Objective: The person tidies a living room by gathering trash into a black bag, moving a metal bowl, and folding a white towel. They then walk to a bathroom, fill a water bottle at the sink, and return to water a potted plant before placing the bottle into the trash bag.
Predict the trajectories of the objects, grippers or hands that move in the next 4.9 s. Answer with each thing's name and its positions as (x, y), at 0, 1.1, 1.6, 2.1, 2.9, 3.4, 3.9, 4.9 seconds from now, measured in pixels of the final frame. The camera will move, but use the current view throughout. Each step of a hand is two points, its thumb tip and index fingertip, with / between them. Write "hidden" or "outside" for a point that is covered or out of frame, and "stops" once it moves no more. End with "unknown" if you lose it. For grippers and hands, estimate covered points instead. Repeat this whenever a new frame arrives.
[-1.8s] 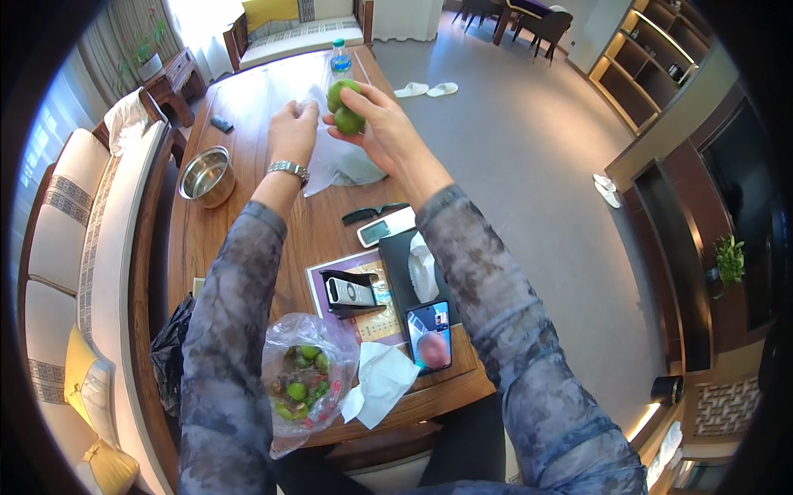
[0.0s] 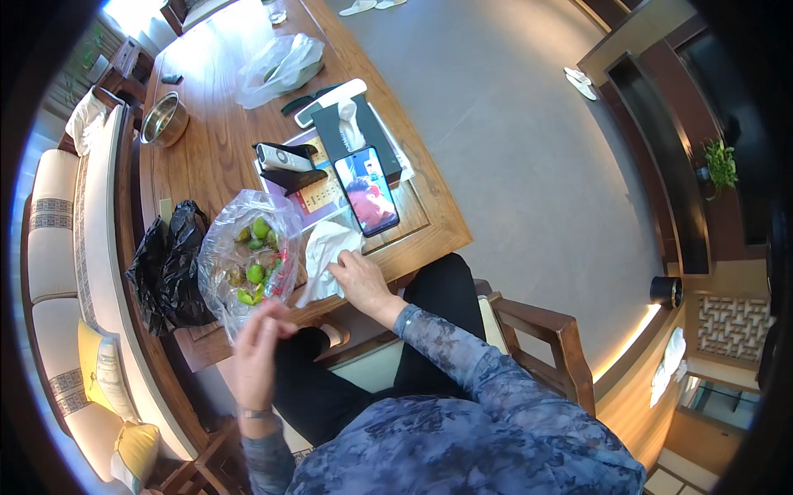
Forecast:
clear plastic bag of fruit scraps: (249, 260) (249, 260) (249, 260) (238, 274) (254, 265) (272, 238) (129, 237) (159, 301)
white paper tissue: (327, 257) (423, 246) (364, 257) hidden hidden hidden hidden (289, 223)
black trash bag: (171, 270) (171, 270) (171, 270) (171, 270) (171, 270) (182, 267) (158, 312) (161, 311)
left hand: (264, 315)/(273, 299) (381, 312)/(379, 282) (221, 322)/(199, 314) (270, 314)/(251, 292) (216, 308)/(216, 293) (150, 249)/(148, 259) (83, 271)/(76, 244) (59, 289)/(57, 260)
right hand: (336, 279)/(330, 268) (430, 247)/(421, 231) (370, 249)/(363, 234) (269, 325)/(265, 323) (259, 280)/(254, 261) (270, 250)/(258, 228) (116, 265)/(104, 250) (295, 224)/(290, 219)

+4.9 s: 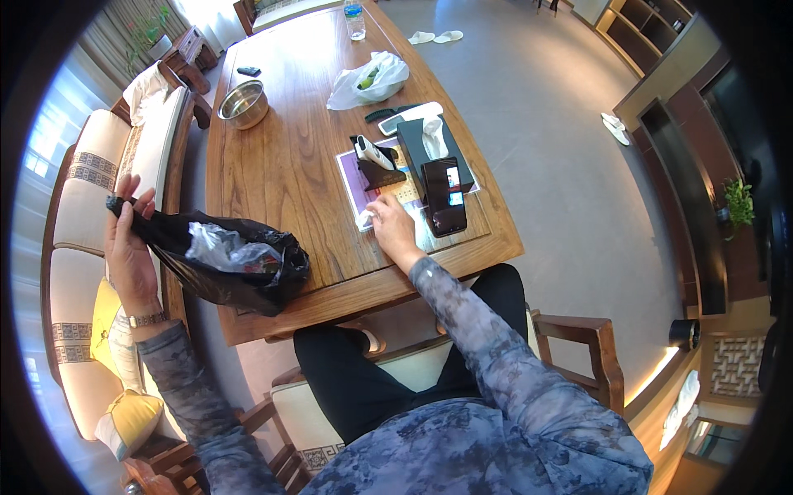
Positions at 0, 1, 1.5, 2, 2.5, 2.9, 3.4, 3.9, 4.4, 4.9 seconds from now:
clear plastic bag of fruit scraps: (232, 251) (234, 267) (234, 267) (234, 267) (234, 267) (234, 267) (234, 267) hidden hidden hidden
white paper tissue: (373, 210) (385, 266) (407, 299) (376, 209) (390, 188) (292, 235) (178, 304) (186, 288) (465, 232) (514, 241)
dark green peel strip: (387, 113) (387, 113) (387, 113) (387, 113) (383, 122) (423, 100) (246, 286) hidden hidden hidden
left hand: (124, 203)/(128, 177) (152, 322)/(139, 303) (413, 318)/(396, 274) (374, 203)/(380, 195) (394, 186)/(398, 182) (288, 238)/(304, 258) (193, 278)/(167, 288) (191, 266)/(169, 268) (450, 210)/(426, 210) (491, 245)/(481, 242)
right hand: (372, 216)/(368, 210) (392, 272)/(391, 266) (400, 291)/(393, 287) (452, 155)/(439, 148) (399, 107)/(396, 107) (454, 107)/(444, 104) (261, 271)/(260, 269) (265, 237)/(246, 238) (450, 79)/(441, 85) (441, 111)/(423, 107)

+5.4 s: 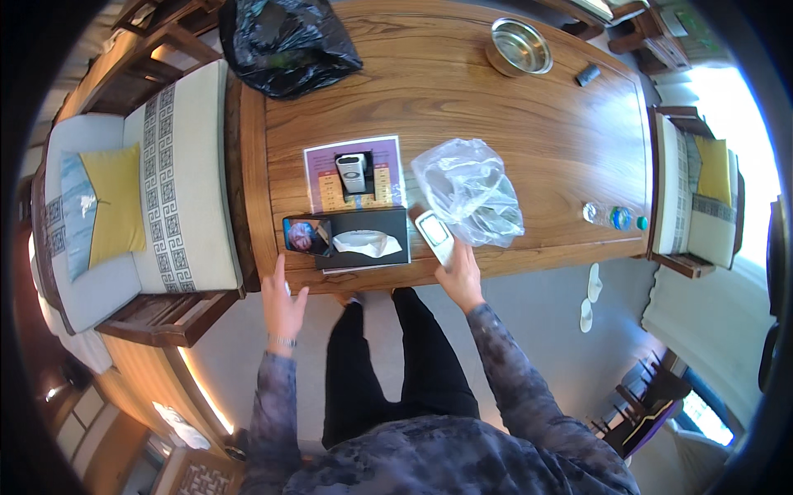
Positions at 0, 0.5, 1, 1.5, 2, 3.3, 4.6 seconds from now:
white paper tissue: (287, 288) hidden hidden hidden hidden (323, 210) (296, 187)
white remote with display: (437, 238) (365, 251) stops
smartphone with lit screen: (307, 235) (311, 235) (278, 240) (271, 258) (279, 249) stops
small black remote: (587, 74) (587, 74) (587, 74) (587, 75) (579, 98) (354, 190) (353, 186)
plastic water bottle with green cap: (613, 217) (613, 217) (613, 217) (613, 217) (613, 217) (613, 217) (567, 163)
left hand: (305, 291)/(281, 258) (301, 252)/(293, 216) (289, 264)/(263, 259) (278, 272)/(250, 275) (360, 177)/(339, 160) (339, 206)/(326, 192) (311, 167)/(303, 155)
right hand: (444, 263)/(453, 234) (399, 268)/(382, 237) (414, 257)/(408, 232) (573, 87)/(583, 78) (570, 115)/(574, 108) (386, 185)/(359, 179) (612, 188)/(614, 180)

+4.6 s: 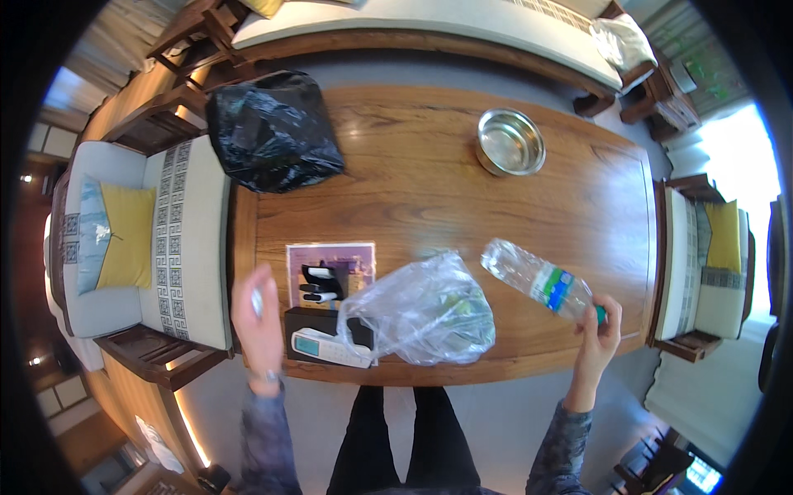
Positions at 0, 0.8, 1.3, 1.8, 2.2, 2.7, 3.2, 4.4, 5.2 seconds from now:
white paper tissue: (256, 301) hidden hidden hidden hidden hidden hidden hidden (680, 121)
black trash bag: (273, 131) (271, 126) (283, 122) (296, 130) stops
plastic water bottle with green cap: (543, 281) (293, 104) (312, 118) (330, 132) hidden hidden hidden hidden hidden
metal bowl: (509, 142) (509, 142) (509, 142) (505, 146) (529, 241) (573, 418) (652, 404) (719, 250) (667, 85)
left hand: (269, 285)/(265, 270) (271, 195)/(272, 195) (268, 178)/(279, 156) (282, 145)/(294, 125) (312, 185)/(312, 177) (541, 420)/(537, 383) (627, 411)/(625, 404) (709, 265)/(705, 259) (673, 106)/(664, 103)
right hand: (587, 310)/(592, 300) (293, 128)/(301, 108) (352, 139)/(352, 117) (509, 173)/(509, 171) (531, 278)/(534, 263) (569, 443)/(581, 416) (649, 423)/(650, 405) (725, 260)/(721, 244) (684, 88)/(674, 83)

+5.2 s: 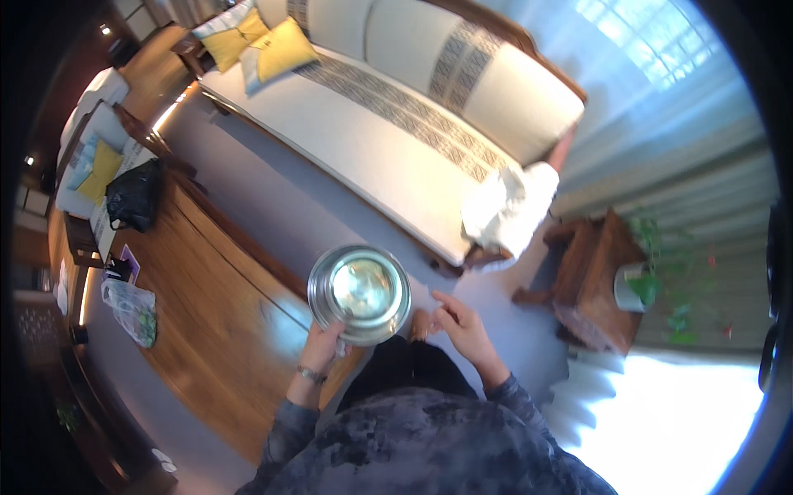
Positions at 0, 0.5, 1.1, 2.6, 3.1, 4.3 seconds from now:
white paper tissue: (341, 348) (280, 254) (173, 129) (177, 42) (198, 26) (216, 17)
metal bowl: (359, 293) (255, 176) (166, 81) (183, 20) (199, 7) (214, 0)
round pot lid: hidden hidden hidden (223, 12) outside (226, 4)
left hand: (340, 324)/(339, 312) (272, 233)/(272, 229) (173, 121)/(172, 122) (179, 38)/(181, 38) (200, 21)/(203, 21) (218, 10)/(222, 11)
right hand: (436, 315)/(431, 298) (302, 184)/(299, 169) (198, 89)/(197, 87) (222, 14)/(224, 10) outside (226, 4)/(230, 1)

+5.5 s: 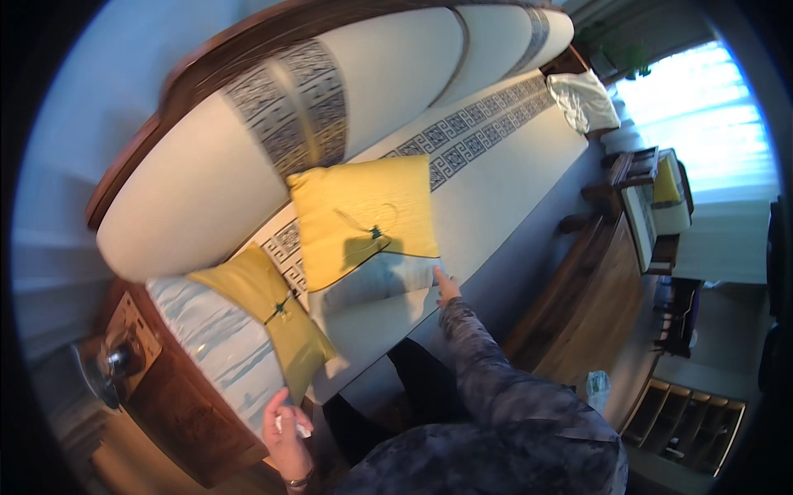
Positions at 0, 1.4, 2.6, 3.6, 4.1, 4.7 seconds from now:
yellow and pale blue cushion: (368, 231) (449, 199) (576, 101) (619, 76) (618, 73) hidden
white towel: (582, 100) (582, 100) (593, 103) (653, 131) (621, 113) (508, 129)
left hand: (283, 411)/(281, 395) (449, 206)/(427, 194) (577, 84)/(558, 77) (585, 87)/(582, 88) (599, 194)/(593, 195) (617, 231)/(613, 232)
right hand: (431, 268)/(445, 273) (533, 163)/(533, 156) (596, 125)/(594, 122) (657, 144)/(648, 135) (621, 91)/(608, 84) (509, 134)/(501, 118)

